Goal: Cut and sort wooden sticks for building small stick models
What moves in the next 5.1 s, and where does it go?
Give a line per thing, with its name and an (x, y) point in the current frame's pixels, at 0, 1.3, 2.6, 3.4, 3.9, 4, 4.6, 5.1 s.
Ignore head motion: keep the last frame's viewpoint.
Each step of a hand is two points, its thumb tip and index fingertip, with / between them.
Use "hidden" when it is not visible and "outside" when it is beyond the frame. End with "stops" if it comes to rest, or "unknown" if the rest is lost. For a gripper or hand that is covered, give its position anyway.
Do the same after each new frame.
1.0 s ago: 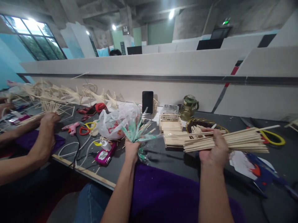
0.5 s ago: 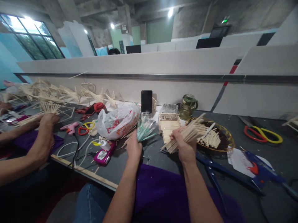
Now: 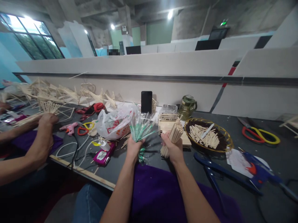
bundle of bare wooden sticks: (172, 138) (179, 136) (197, 134) (171, 136) (172, 135) (168, 137) (149, 141) (177, 136)
bunch of sticks in green and clear plastic wrappers: (139, 134) (148, 139) (134, 132) (136, 135) (147, 139) (147, 139) (148, 136) (151, 138)
left hand: (145, 139)/(142, 136) (156, 148)/(153, 143) (137, 138)/(130, 129) (142, 138)/(139, 135) (157, 147)/(153, 143) (157, 147)/(152, 144) (155, 148)/(151, 144) (158, 148)/(154, 146)
right hand: (162, 134)/(164, 137) (167, 131)/(168, 132) (186, 129)/(188, 127) (161, 134)/(162, 136) (160, 135)/(160, 137) (158, 137)/(158, 139) (152, 144)/(151, 144) (168, 132)/(169, 132)

